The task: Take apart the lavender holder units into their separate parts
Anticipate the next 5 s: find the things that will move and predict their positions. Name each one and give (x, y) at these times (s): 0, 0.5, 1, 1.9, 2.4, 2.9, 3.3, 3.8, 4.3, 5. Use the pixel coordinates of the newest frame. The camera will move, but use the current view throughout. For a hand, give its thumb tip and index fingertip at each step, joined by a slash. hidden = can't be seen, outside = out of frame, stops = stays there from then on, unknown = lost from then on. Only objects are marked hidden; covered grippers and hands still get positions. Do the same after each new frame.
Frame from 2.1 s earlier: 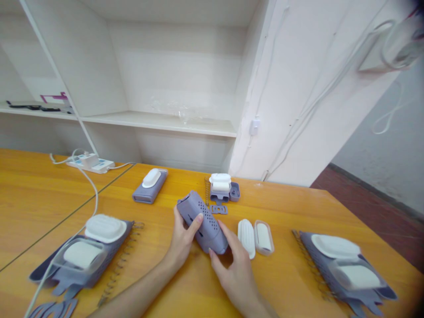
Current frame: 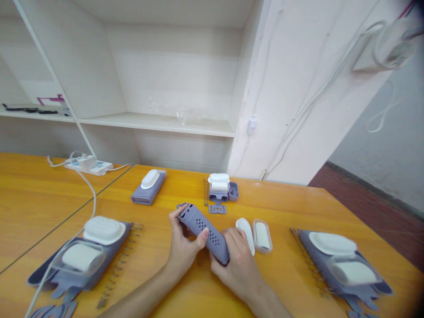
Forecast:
lavender perforated holder body: (200, 228) (201, 230) (199, 230) (188, 217) (171, 208) (196, 223) (198, 227) (196, 216) stops
lavender oval end cap: (222, 254) (224, 255) (220, 256) (221, 251) (242, 233) (244, 229) (243, 230) (227, 233) (226, 240) (222, 246)
lavender slotted pusher plate: hidden hidden hidden hidden (193, 214) (206, 193) (248, 190) (199, 280) (203, 282) (183, 252)
metal wire spring: hidden hidden hidden (212, 240) (215, 219) (223, 211) (244, 211) (211, 249) (212, 254) (204, 243)
left hand: (204, 228)/(186, 209) (205, 229)/(187, 213) (204, 228)/(187, 211) (185, 212)/(175, 204) (166, 201)/(161, 202) (201, 212)/(187, 197) (201, 213)/(194, 203) (219, 246)/(220, 226) (215, 243)/(223, 234) (211, 244)/(220, 236)
right hand: (220, 252)/(218, 246) (221, 251)/(220, 247) (219, 253)/(220, 252) (218, 249)/(219, 246) (236, 235)/(246, 230) (238, 231)/(247, 225) (237, 232)/(245, 226) (230, 240)/(230, 225) (224, 243)/(223, 229) (219, 250)/(221, 239)

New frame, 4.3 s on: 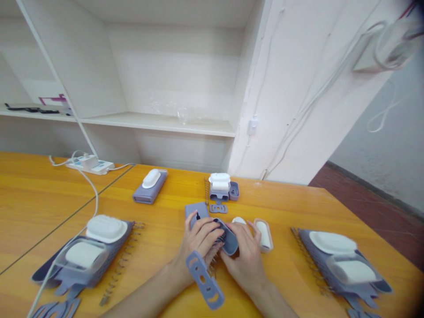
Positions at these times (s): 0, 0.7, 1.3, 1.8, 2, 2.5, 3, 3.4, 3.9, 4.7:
lavender oval end cap: (227, 238) (223, 245) (221, 246) (223, 247) (224, 242) (222, 238) (225, 231) (227, 234) stops
lavender slotted pusher plate: (205, 280) (184, 251) (176, 233) (188, 230) (188, 272) (179, 307) (225, 274) (255, 253) (253, 230) (245, 228)
metal wire spring: (213, 253) (205, 242) (201, 235) (208, 240) (209, 250) (201, 266) (199, 283) (226, 247) (231, 235) (223, 230)
left hand: (216, 242)/(224, 233) (212, 243)/(221, 235) (210, 240)/(217, 234) (213, 242)/(219, 236) (223, 250)/(223, 239) (217, 239)/(220, 235) (214, 243)/(218, 241) (218, 242)/(215, 240) (218, 239)/(216, 231) (197, 220)/(200, 226)
right hand: (225, 242)/(224, 228) (220, 249)/(222, 238) (222, 251)/(219, 238) (222, 249)/(221, 236) (227, 246)/(223, 232) (227, 243)/(222, 229) (226, 235)/(228, 222) (224, 243)/(235, 218) (254, 236)/(257, 215) (248, 234)/(248, 215)

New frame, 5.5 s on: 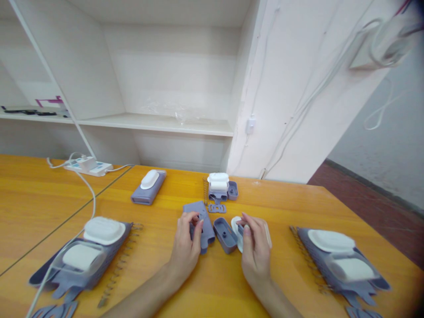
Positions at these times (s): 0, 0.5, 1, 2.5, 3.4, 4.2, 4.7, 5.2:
lavender perforated holder body: (202, 222) (202, 222) (202, 222) (197, 215) (216, 231) (275, 190) (282, 197) (290, 203)
lavender oval end cap: (225, 235) (225, 235) (225, 235) (222, 236) (230, 266) (227, 259) stops
lavender slotted pusher plate: (240, 230) (240, 230) (237, 226) hidden hidden (230, 237) stops
left hand: (199, 224)/(199, 217) (202, 230)/(206, 222) (202, 232)/(209, 227) (212, 240)/(215, 229) (221, 258)/(219, 243) (231, 283)/(231, 245) (233, 285)/(231, 244) (234, 282)/(229, 254)
right hand: (246, 231)/(243, 217) (239, 231)/(235, 221) (238, 227)/(237, 210) (227, 240)/(222, 236) (229, 247)/(234, 223) (279, 182)/(283, 177) unknown

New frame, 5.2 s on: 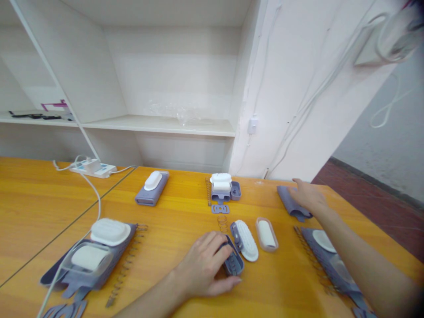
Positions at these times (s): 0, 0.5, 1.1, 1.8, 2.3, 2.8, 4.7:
white ribbed oval lid: (247, 240) (246, 242) (247, 222) (291, 193) (294, 192) (293, 191) (289, 190)
right hand: (286, 188)/(291, 182) (253, 260)/(233, 224) (261, 238)/(236, 215) (297, 197)/(286, 189) (305, 196)/(290, 189) (301, 192)/(291, 183) unknown

